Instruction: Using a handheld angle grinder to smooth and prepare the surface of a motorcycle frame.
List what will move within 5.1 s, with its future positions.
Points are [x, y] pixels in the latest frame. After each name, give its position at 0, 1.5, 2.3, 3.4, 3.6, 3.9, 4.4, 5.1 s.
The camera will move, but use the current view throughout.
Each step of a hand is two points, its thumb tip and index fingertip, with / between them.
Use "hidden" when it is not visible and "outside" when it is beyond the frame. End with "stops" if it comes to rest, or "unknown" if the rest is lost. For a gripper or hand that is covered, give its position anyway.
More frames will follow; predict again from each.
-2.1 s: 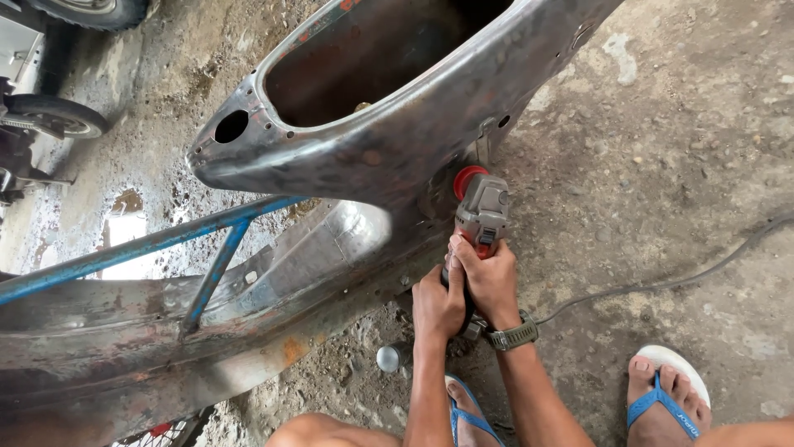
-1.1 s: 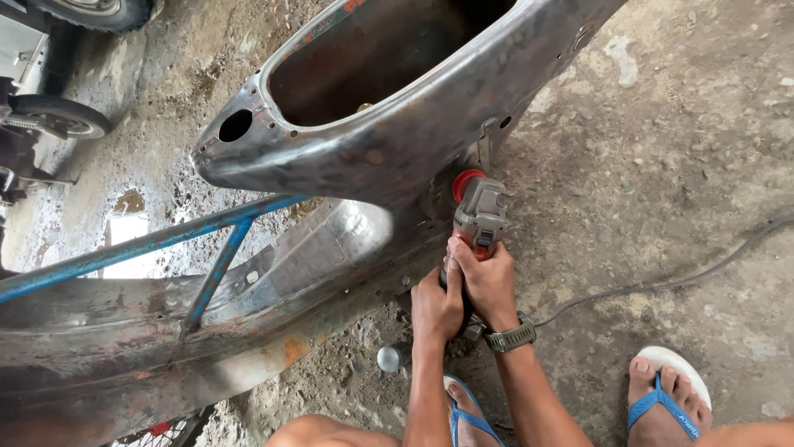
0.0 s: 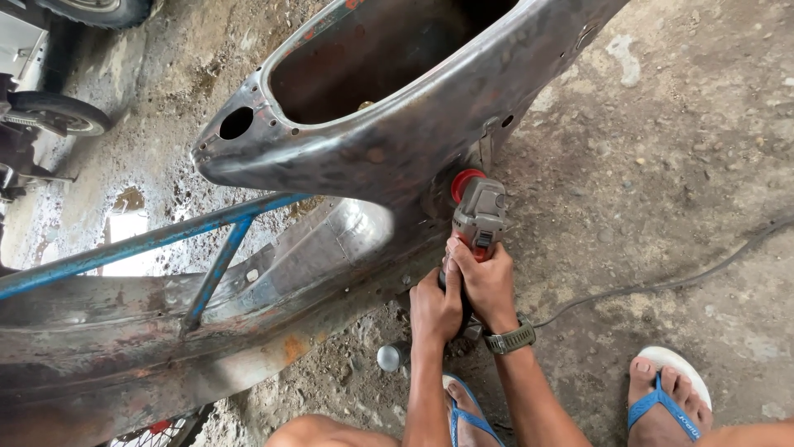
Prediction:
grey and red angle grinder: [475, 226] [484, 217] [491, 225] [479, 231] stops
left hand: [447, 259]/[455, 289] [460, 254]/[464, 282] [467, 262]/[469, 288] [453, 266]/[460, 293] [450, 265]/[458, 293] [452, 265]/[458, 292] stops

